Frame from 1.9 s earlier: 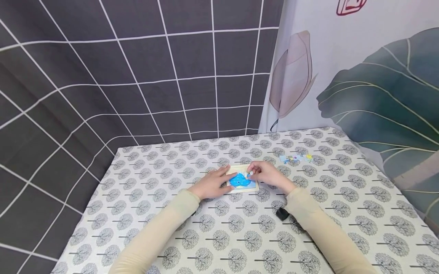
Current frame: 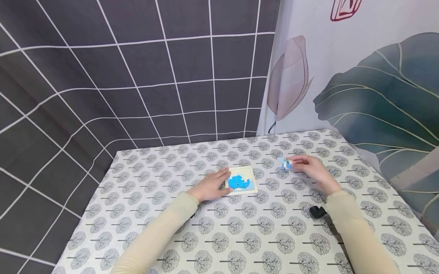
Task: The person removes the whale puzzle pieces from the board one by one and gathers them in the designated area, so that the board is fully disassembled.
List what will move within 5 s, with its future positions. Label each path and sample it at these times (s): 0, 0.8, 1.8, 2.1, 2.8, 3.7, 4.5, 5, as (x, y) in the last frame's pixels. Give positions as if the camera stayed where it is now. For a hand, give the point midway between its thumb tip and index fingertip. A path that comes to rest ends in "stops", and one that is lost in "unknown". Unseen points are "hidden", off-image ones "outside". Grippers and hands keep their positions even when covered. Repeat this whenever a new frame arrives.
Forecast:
light blue whale-tail puzzle piece: (287, 164) (308, 165) (309, 167) stops
right hand: (295, 162) (315, 160) (317, 165) (316, 166) (316, 166) (313, 162) (282, 163) (265, 168)

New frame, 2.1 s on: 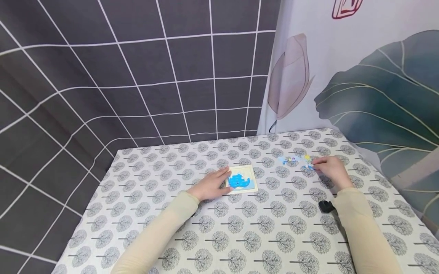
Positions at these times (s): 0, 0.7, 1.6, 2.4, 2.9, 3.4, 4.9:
right hand: (317, 165) (317, 166) (313, 161) (282, 162) (266, 167) (255, 173) (246, 180)

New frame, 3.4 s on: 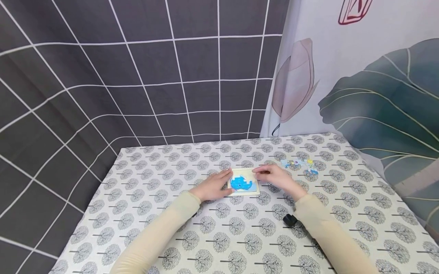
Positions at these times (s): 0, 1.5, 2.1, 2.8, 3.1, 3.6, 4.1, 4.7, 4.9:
right hand: (257, 175) (249, 182) (249, 182) (249, 182) (249, 182) (248, 182) (247, 181) stops

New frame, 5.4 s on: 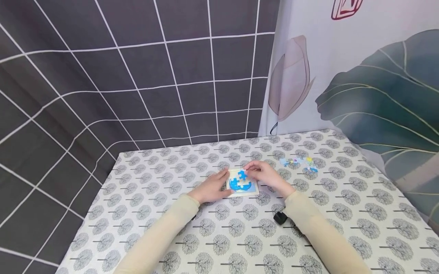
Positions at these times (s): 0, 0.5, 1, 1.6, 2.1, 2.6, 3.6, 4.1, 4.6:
bright blue whale-body puzzle piece: (242, 175) (254, 166) (272, 157) (295, 160) (299, 165) (300, 168) (300, 170) (300, 170) hidden
right hand: (248, 172) (260, 162) (279, 154) (303, 156) (306, 162) (306, 165) (306, 167) (306, 166) (295, 163)

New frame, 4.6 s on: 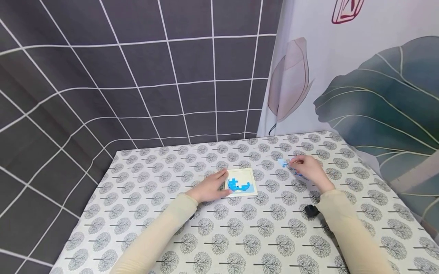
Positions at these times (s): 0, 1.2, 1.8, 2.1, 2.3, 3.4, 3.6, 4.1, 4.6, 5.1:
blue whale-head puzzle piece: (233, 183) (233, 183) (232, 184) (233, 183) (233, 183) (233, 182) (233, 181) (242, 174) (259, 168) (273, 167)
right hand: (293, 164) (244, 175) (237, 184) (236, 184) (236, 185) (237, 183) (237, 182) (246, 174) (265, 167) (279, 166)

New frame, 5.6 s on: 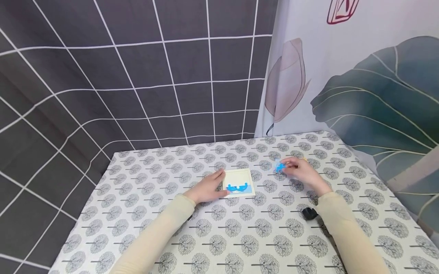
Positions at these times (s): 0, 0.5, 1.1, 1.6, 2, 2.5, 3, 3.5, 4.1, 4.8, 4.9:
right hand: (286, 167) (288, 169) (289, 170) (288, 169) (288, 168) (276, 172) (259, 186) (253, 190) stops

